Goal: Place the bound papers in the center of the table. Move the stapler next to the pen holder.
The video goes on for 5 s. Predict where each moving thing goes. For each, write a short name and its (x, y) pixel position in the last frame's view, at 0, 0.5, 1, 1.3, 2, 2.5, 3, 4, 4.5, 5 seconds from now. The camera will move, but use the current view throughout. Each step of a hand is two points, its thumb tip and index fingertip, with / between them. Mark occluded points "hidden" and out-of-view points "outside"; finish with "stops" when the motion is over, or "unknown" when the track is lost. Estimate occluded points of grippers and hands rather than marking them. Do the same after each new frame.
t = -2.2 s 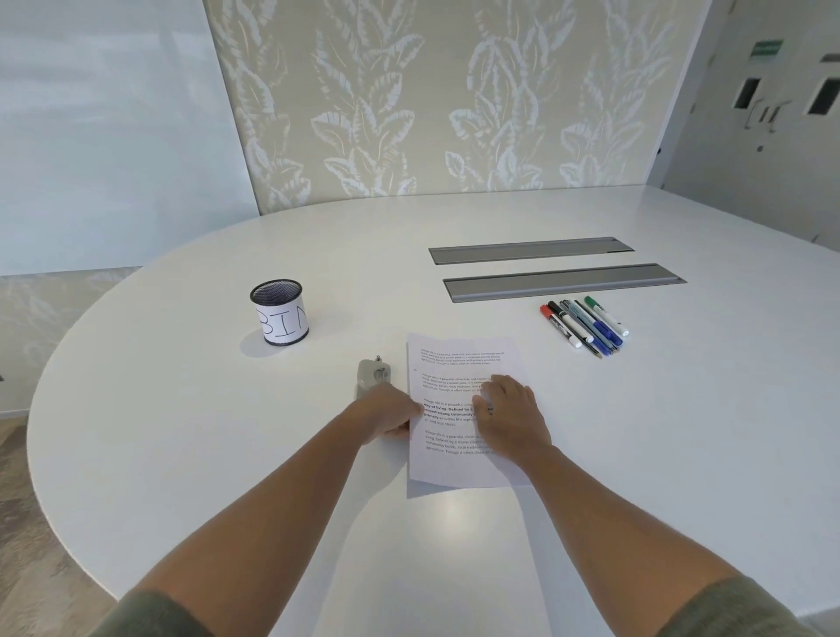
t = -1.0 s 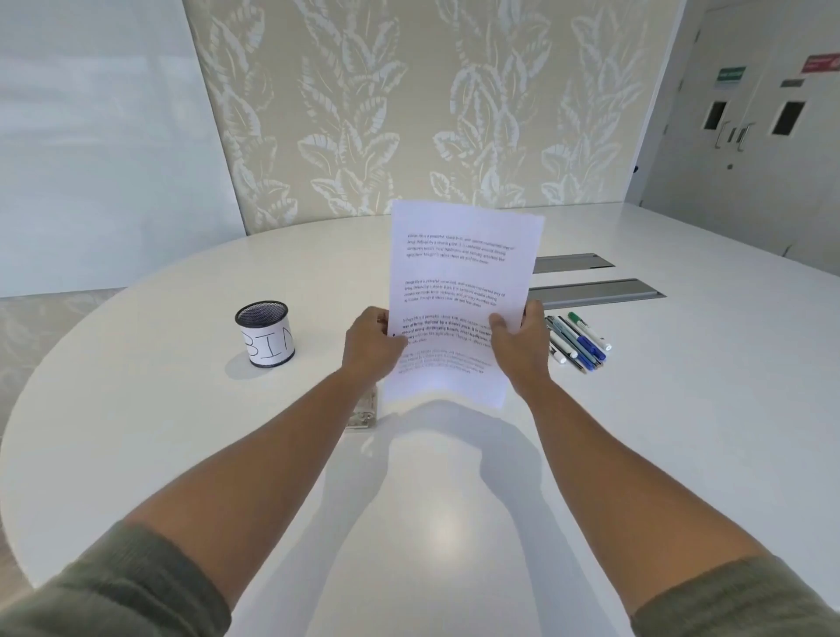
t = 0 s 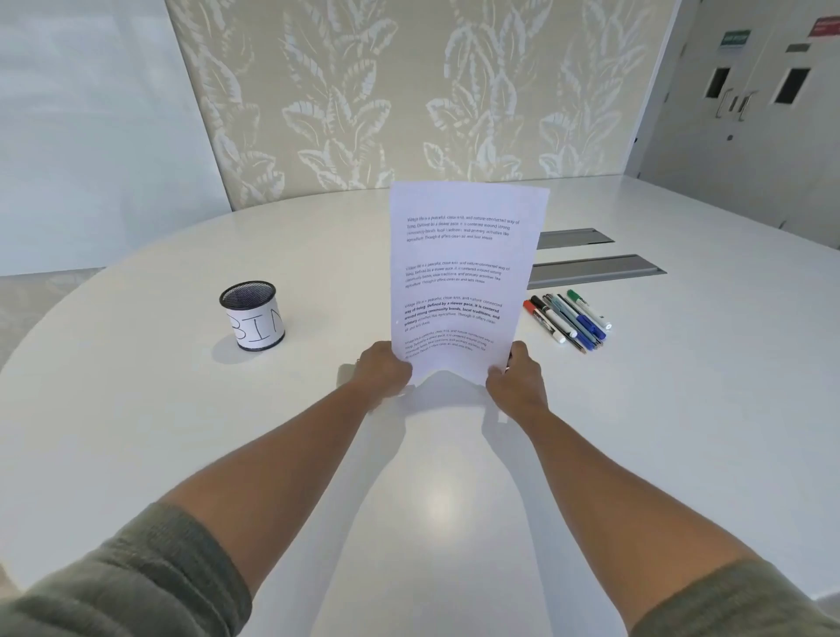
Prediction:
printed white papers: (461, 286) (429, 272) (403, 286) (397, 297) (383, 298) stops
small grey stapler: (354, 389) (354, 389) (354, 389) (354, 389) (354, 389) (354, 389) (354, 389) (353, 389) (354, 390) (312, 381)
left hand: (402, 368)/(413, 366) (385, 331)/(399, 321) (368, 328)/(378, 319) (359, 328)/(373, 324) (363, 335)/(342, 325) (361, 333)/(338, 317) (336, 332)/(323, 324) (344, 359)/(334, 388) (346, 376)/(337, 391) (305, 362)/(298, 379)
right hand: (500, 371)/(503, 361) (487, 334)/(484, 324) (470, 328)/(460, 326) (457, 325)/(450, 316) (437, 331)/(435, 317) (437, 332)/(430, 317) (430, 343)/(436, 326) (394, 388)/(402, 372) (395, 397)/(404, 383) (396, 395)/(403, 381)

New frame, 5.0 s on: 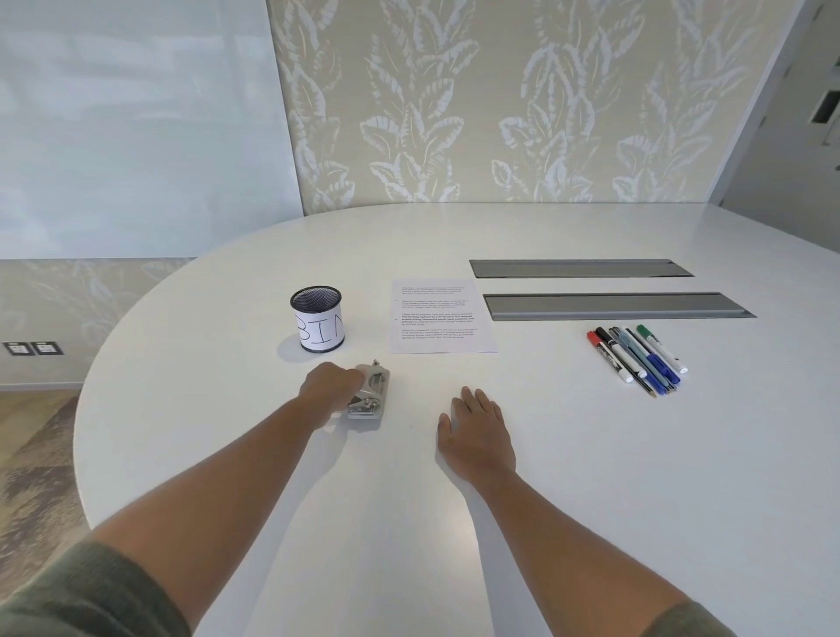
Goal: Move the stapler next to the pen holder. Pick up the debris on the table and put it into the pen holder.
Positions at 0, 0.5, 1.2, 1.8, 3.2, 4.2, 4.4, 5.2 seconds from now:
small grey stapler: (369, 391) (290, 399) (274, 413) (269, 406) stops
tiny paper scrap: hidden (381, 432) (381, 432) (381, 432) (368, 390) hidden hidden hidden
left hand: (363, 371)/(354, 386) (282, 382)/(275, 399) (261, 403)/(259, 412) (356, 386)/(353, 381) (390, 406)/(393, 415) (369, 363)/(363, 378) (350, 328)/(346, 345) (304, 286)/(308, 290)
right hand: (448, 415)/(455, 402) (448, 415)/(455, 402) (447, 416)/(455, 403) (444, 410)/(451, 412) (419, 384)/(421, 385) (407, 375)/(400, 375) (379, 342)/(373, 349) (328, 292)/(325, 299)

